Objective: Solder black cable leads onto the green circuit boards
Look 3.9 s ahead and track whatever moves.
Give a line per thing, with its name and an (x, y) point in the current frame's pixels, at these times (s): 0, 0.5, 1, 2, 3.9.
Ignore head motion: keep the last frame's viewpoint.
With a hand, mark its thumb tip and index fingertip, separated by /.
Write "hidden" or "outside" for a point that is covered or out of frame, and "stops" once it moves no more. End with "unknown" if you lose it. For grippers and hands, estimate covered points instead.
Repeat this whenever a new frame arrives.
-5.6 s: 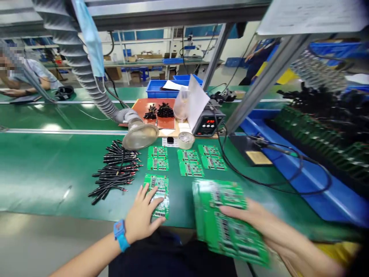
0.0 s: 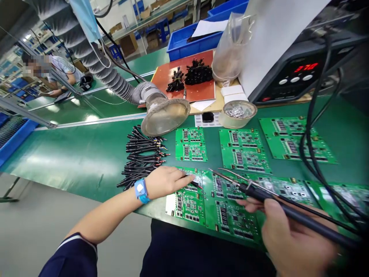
soldering iron: (277, 205) (266, 209) (258, 204) (253, 202) (275, 242)
black cable lead: (187, 181) (191, 179) (195, 181) (196, 181) (177, 173)
left hand: (182, 180)/(192, 177) (190, 180)/(197, 175) (190, 179)/(196, 173) (191, 178)/(196, 172) (195, 206)/(197, 194)
right hand: (259, 199)/(260, 204) (246, 203)/(245, 210) (241, 198)/(239, 207) (240, 195)/(238, 206) (263, 236)/(268, 244)

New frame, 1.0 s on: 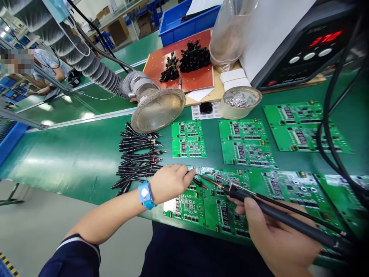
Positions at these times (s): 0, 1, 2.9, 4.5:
soldering iron: (262, 205) (257, 203) (280, 244) (272, 242)
black cable lead: (193, 179) (193, 179) (172, 177) (172, 177)
left hand: (187, 178)/(194, 171) (188, 177)/(194, 170) (193, 207)/(195, 193) (197, 208)/(195, 197)
right hand: (243, 199)/(241, 208) (242, 195)/(240, 207) (267, 238)/(272, 247) (263, 236)/(261, 242)

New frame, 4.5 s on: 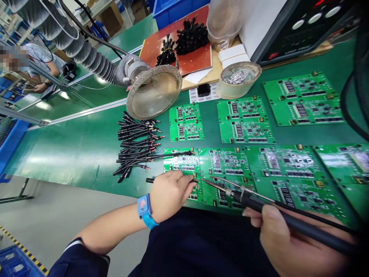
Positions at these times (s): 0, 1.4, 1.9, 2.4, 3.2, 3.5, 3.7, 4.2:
soldering iron: (268, 209) hidden hidden hidden (288, 184) (286, 182) (292, 175) (268, 189)
black cable lead: (170, 180) (187, 177) stops
black cable lead: hidden hidden (140, 124) (179, 156) (215, 172) (211, 168) (176, 165) (189, 168)
left hand: (196, 185)/(194, 177) (177, 166)/(174, 161) (136, 128)/(139, 125) (185, 157)/(191, 143) (233, 166)/(228, 157) (221, 164)/(219, 154) (181, 163)/(187, 155) (189, 168)/(192, 162)

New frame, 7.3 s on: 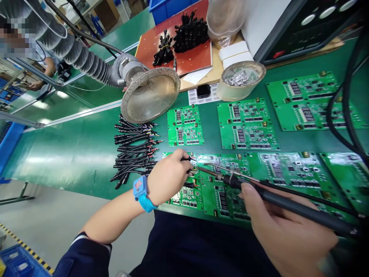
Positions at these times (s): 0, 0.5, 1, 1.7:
soldering iron: hidden (263, 194) (286, 197) (282, 200)
black cable lead: (189, 172) (190, 172) (190, 173) (213, 183)
left hand: (189, 171)/(191, 171) (187, 172)/(190, 169) (185, 171)/(190, 168) (221, 190)/(226, 170)

